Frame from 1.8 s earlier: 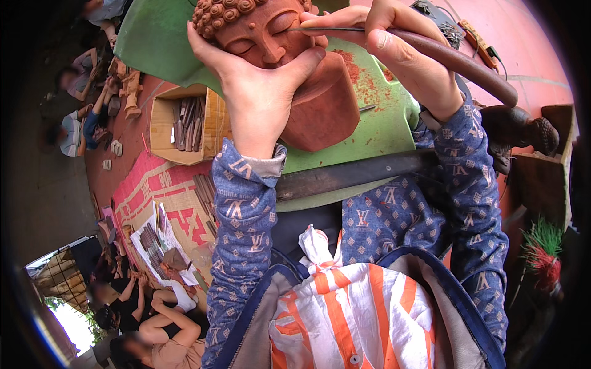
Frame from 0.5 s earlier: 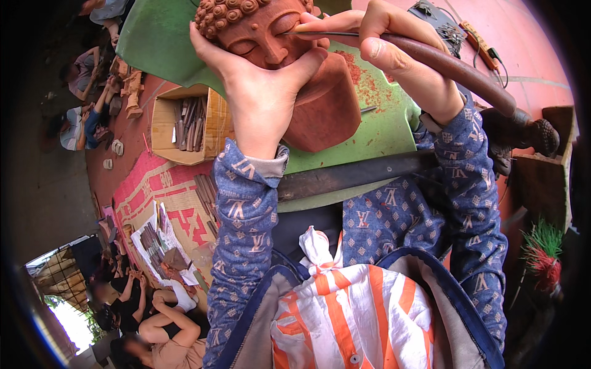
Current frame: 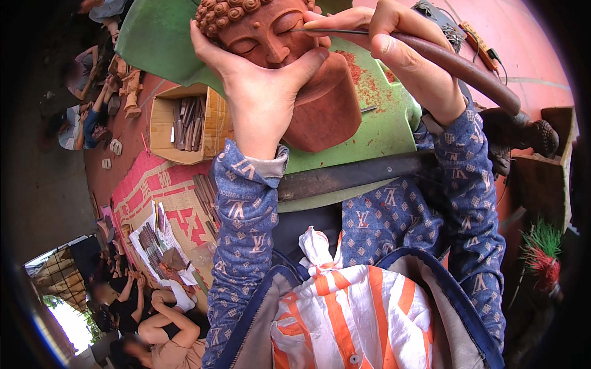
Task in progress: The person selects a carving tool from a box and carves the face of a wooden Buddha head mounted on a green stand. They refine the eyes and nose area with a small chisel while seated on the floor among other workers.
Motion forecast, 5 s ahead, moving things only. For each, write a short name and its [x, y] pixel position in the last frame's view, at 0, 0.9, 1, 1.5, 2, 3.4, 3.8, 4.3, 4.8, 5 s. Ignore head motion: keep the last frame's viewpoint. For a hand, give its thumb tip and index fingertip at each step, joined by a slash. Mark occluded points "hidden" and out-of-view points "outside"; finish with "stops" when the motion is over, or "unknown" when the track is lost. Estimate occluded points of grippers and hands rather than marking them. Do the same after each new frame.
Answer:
small chisel with wooden handle: [417, 44] [420, 51] [416, 50] [420, 37] [419, 45] [406, 63] [421, 87] [443, 41] [424, 51] [424, 52]
left hand: [325, 52]/[205, 10] [327, 50]/[208, 13] [326, 50]/[207, 14] [323, 53]/[214, 13] [322, 53]/[207, 16] [324, 44]/[208, 17] [322, 56]/[200, 23] [326, 52]/[210, 10] [326, 48]/[206, 13] [325, 50]/[203, 11]
right hand: [385, 40]/[379, 48] [384, 52]/[380, 54] [380, 51]/[376, 54] [392, 34]/[385, 43] [390, 38]/[381, 47] [362, 47]/[361, 58] [329, 79]/[343, 61] [427, 30]/[401, 42] [405, 20]/[382, 55] [373, 21]/[363, 49]

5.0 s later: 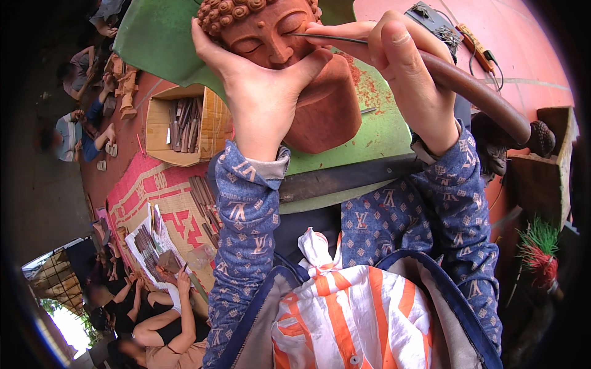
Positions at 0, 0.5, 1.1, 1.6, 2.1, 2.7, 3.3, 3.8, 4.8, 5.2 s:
small chisel with wooden handle: [427, 62] [422, 71] [408, 100] [418, 111] [432, 68] [419, 82] [417, 97] [404, 108] [417, 103] [437, 85]
left hand: [327, 55]/[207, 13] [324, 54]/[209, 15] [324, 50]/[211, 16] [320, 59]/[209, 19] stops
right hand: [380, 31]/[367, 57] [391, 49]/[379, 67] [345, 90]/[359, 81] [339, 92]/[357, 80] [358, 94]/[362, 70] [393, 78]/[375, 70] [369, 74]/[360, 78] [355, 87]/[348, 85] [350, 88]/[361, 85] [398, 75]/[389, 83]

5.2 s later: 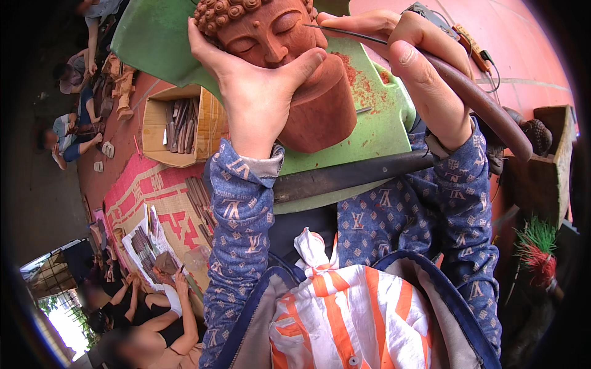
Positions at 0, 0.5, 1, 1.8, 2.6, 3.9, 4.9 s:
small chisel with wooden handle: [438, 66] [415, 77] [410, 91] [433, 58] [428, 90] [425, 77] [466, 73]
right hand: [396, 54]/[387, 67] [362, 53]/[363, 67] [341, 69]/[354, 75] [361, 60]/[367, 57] [337, 75]/[356, 62] [344, 69]/[357, 59] [478, 56]/[440, 72]

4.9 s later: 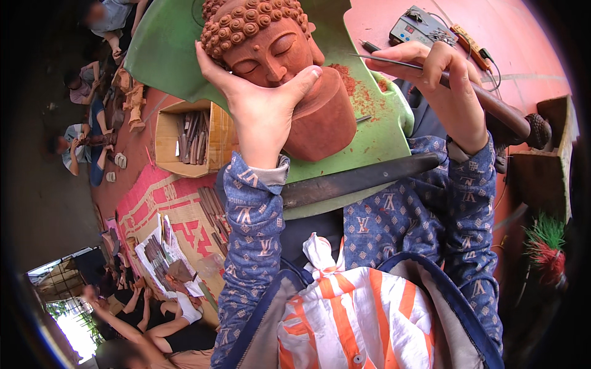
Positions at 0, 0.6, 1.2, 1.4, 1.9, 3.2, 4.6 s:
small chisel with wooden handle: [452, 81] [429, 165] [268, 154] [241, 191] [271, 229] [245, 153] [250, 156]
wooden Buddha head: [282, 72] [293, 62] [293, 62] [293, 62] [293, 62] [283, 61] [283, 61]
left hand: [325, 64]/[211, 28] [323, 192]/[325, 173] [326, 209]/[320, 193] [312, 204]/[299, 197] [318, 217]/[314, 194] [261, 134]/[245, 127] [264, 132]/[257, 123]
right hand: [462, 64]/[428, 83] [369, 190]/[390, 176] [339, 217]/[339, 199] [335, 211]/[335, 205] [358, 177]/[363, 178] [310, 149]/[326, 71] [310, 149]/[322, 81]

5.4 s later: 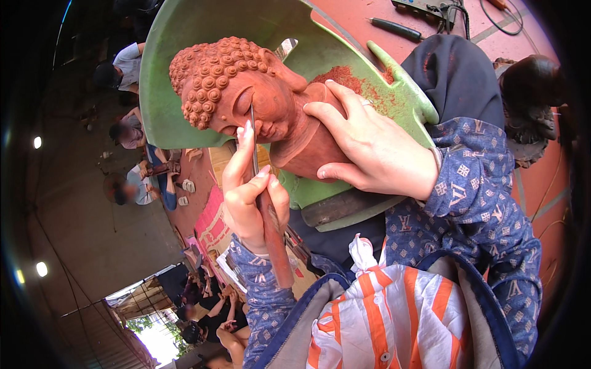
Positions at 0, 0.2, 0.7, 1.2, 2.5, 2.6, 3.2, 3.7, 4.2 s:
small chisel with wooden handle: [264, 201] [266, 202] [267, 199] [272, 197] [293, 200] [297, 200] [272, 204] [268, 201] [275, 198]
left hand: [273, 170]/[261, 171] [274, 171]/[261, 172] [273, 167]/[262, 165] [277, 166]/[267, 163] [286, 157]/[276, 161] [286, 157]/[279, 163] [274, 172]/[266, 174] [269, 170]/[261, 170] [267, 164]/[266, 167]
right hand: [328, 167]/[314, 104] [328, 167]/[314, 105] [328, 163]/[316, 101] [328, 163]/[318, 100] [288, 140]/[291, 75] stops

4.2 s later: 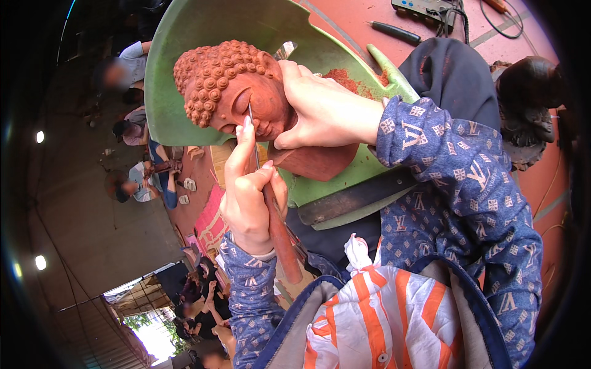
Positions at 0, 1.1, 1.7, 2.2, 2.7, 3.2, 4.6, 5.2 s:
small chisel with wooden handle: [270, 196] [266, 199] [266, 196] [269, 205] [269, 200] [286, 194] [283, 200] [271, 213]
left hand: [263, 163]/[261, 166] [263, 166]/[259, 166] [263, 163]/[258, 167] [272, 172]/[267, 174] [270, 167]/[259, 166] [282, 158]/[272, 159] [275, 153]/[268, 159] [272, 167]/[265, 174]

